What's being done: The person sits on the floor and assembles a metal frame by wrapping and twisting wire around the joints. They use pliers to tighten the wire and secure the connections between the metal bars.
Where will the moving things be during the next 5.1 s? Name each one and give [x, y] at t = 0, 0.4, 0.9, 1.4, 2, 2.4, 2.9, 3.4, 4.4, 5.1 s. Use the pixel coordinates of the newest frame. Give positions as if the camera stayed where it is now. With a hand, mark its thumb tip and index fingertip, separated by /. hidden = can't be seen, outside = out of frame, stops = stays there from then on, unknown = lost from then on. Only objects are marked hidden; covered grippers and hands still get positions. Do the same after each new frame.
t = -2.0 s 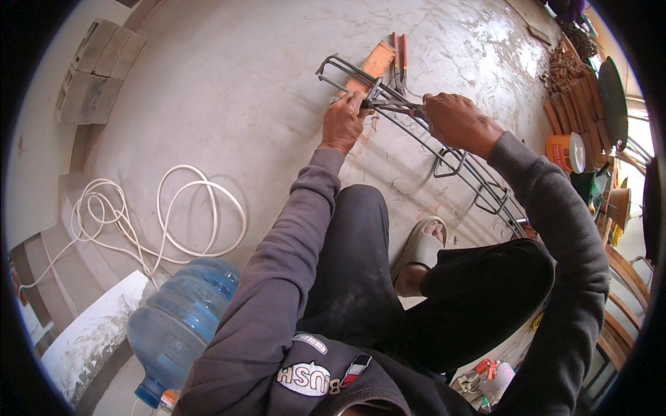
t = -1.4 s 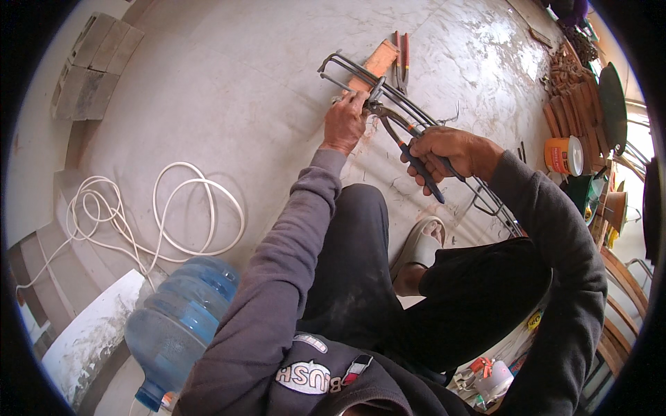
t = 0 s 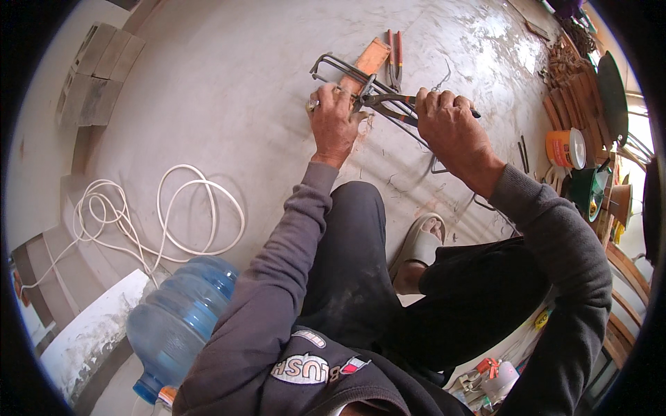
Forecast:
blue-handled pincer pliers: [404, 107] [402, 104] [406, 111] [408, 111] [400, 128] [412, 129] [415, 118] [404, 113] [409, 128] [414, 109]
thin tie wire: [442, 79] [394, 128] [392, 134] [387, 135] [388, 156] [397, 161] [402, 158] [405, 153] [430, 92] [454, 76]
left hand: [366, 116]/[351, 85] [363, 112]/[360, 92] [363, 111]/[360, 94] [362, 112]/[358, 96] [368, 114]/[363, 82] [420, 131]/[417, 98] [415, 118]/[416, 93] [362, 112]/[357, 87] [405, 135]/[402, 93] [412, 121]/[390, 72]
right hand: [436, 114]/[441, 105] [437, 111]/[437, 109] [449, 131]/[437, 126] [455, 127]/[444, 123] [431, 151]/[411, 159] [430, 151]/[421, 158] [440, 127]/[434, 100] [441, 125]/[442, 118] [440, 142]/[435, 155] [450, 115]/[450, 102]

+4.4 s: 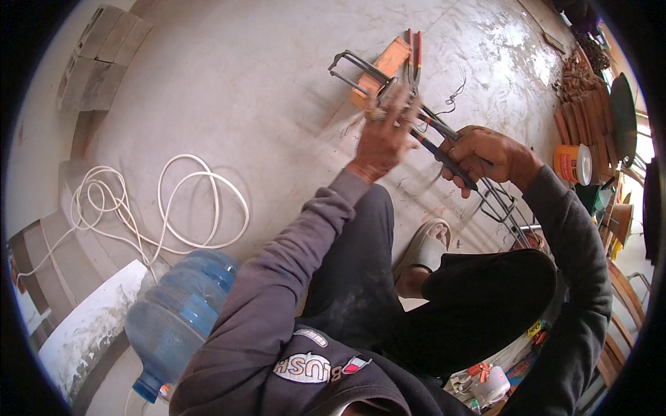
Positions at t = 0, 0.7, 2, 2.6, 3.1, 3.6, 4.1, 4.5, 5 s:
blue-handled pincer pliers: [427, 135] [433, 116] [438, 127] [424, 107] [419, 104] [426, 117] [432, 117] [425, 106] [418, 117]
thin tie wire: [452, 101] [477, 87] hidden hidden hidden [418, 130] hidden hidden hidden
left hand: [420, 139]/[422, 98] [428, 126]/[412, 74] [446, 121]/[447, 87] [421, 124]/[414, 79] [382, 109]/[382, 91] [381, 111]/[382, 83] [426, 112]/[430, 84] [426, 124]/[416, 72] [380, 107]/[376, 94]
right hand: [457, 153]/[451, 165] [468, 125]/[470, 113] [458, 132]/[463, 138] [461, 109]/[464, 97] [454, 106]/[454, 97] [461, 138]/[466, 146] [455, 126]/[459, 105] [463, 107]/[458, 92] [453, 130]/[453, 122]

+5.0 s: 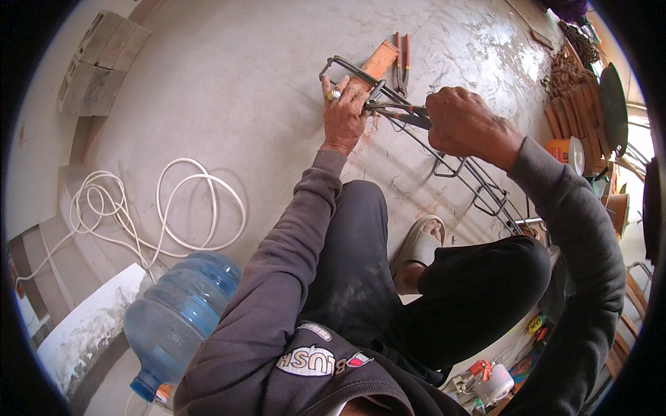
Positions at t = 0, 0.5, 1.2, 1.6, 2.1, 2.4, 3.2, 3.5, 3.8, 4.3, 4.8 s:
blue-handled pincer pliers: [408, 113] [421, 122] [412, 104] [409, 115] [415, 138] [416, 141] [418, 143] [418, 137] [410, 154] [420, 168] [436, 202]
thin tie wire: hidden hidden hidden hidden hidden [435, 113] [412, 154] [404, 167] [405, 163] [407, 156] [409, 148]
left hand: [373, 107]/[368, 95] [425, 149]/[418, 92] [413, 133]/[398, 71] [371, 113]/[364, 97] [410, 135]/[408, 106] [421, 134]/[415, 118] [395, 126]/[407, 109] [397, 125]/[408, 121] [410, 143]/[411, 129] [412, 177]/[410, 156] [403, 135]/[411, 137]
right hand: [441, 124]/[442, 117] [437, 136]/[451, 149] [445, 108]/[442, 93] [440, 126]/[444, 126] [440, 153]/[427, 164] [439, 150]/[428, 167] [436, 154]/[431, 167] [444, 142]/[442, 140] [448, 155]/[446, 152] [471, 170]/[471, 162] [469, 218]/[475, 212]

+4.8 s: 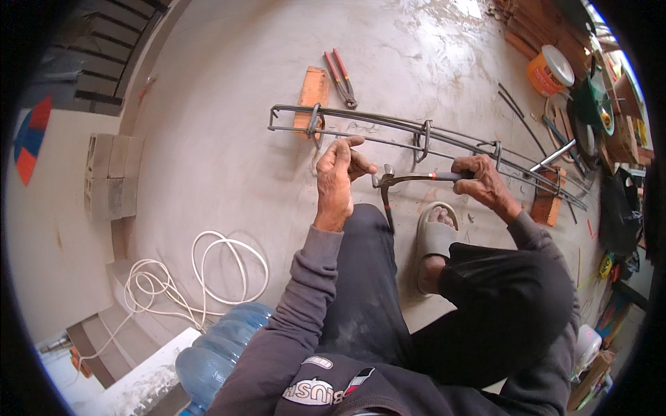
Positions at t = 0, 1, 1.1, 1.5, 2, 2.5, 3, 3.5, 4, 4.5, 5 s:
blue-handled pincer pliers: [401, 189] [397, 205] stops
thin tie wire: [359, 151] [313, 139] [313, 141] [308, 144] [310, 131] [406, 171] [434, 199] [444, 207] [452, 205] [453, 203] [494, 218]
left hand: [344, 143]/[360, 140] [316, 132]/[305, 135] [316, 134]/[306, 138] [307, 132]/[302, 134] [297, 115]/[304, 121] [406, 154]/[399, 162] [421, 204]/[418, 202] [430, 156]/[417, 149] [428, 153]/[418, 148] stops
right hand: [460, 189]/[466, 180] [435, 207]/[436, 198] [443, 189]/[442, 178] [450, 159]/[448, 151] [446, 157]/[445, 154] [432, 181]/[430, 170] [445, 204]/[440, 202] [460, 209]/[452, 211] [466, 208]/[459, 212] [468, 208]/[460, 203] [514, 202]/[509, 201]

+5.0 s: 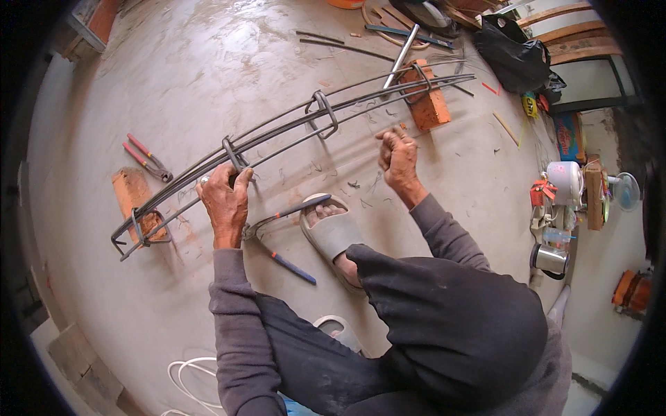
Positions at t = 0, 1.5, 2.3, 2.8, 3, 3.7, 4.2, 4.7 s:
thin tie wire: [375, 166] [295, 182] hidden hidden hidden [312, 187] [305, 196] [306, 199]
right hand: [384, 135]/[378, 138] [315, 183]/[301, 186] [340, 144]/[331, 136] [338, 134]/[335, 132] [334, 136]/[334, 137] [329, 171]/[319, 172] [304, 183]/[304, 185] [309, 182]/[309, 192]

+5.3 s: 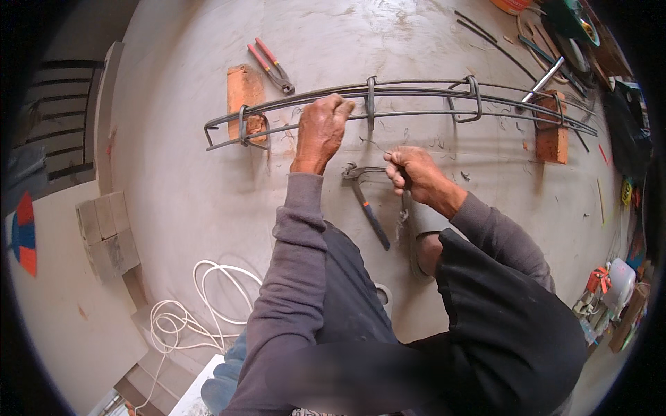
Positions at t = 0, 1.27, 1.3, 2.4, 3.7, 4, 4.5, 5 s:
thin tie wire: [400, 182] [362, 140] [367, 137] [376, 121] [382, 101] [375, 110] [374, 116] [374, 120]
left hand: [353, 104]/[346, 110] [362, 108]/[357, 113] [362, 108]/[357, 112] [376, 110]/[366, 115] [382, 115]/[365, 117] stops
right hand: [392, 152]/[385, 159] [371, 154]/[359, 154] [375, 154]/[362, 154] [381, 127]/[390, 130] [406, 94]/[404, 89] [398, 120]/[385, 99] [390, 131]/[380, 118] [392, 142]/[390, 127]

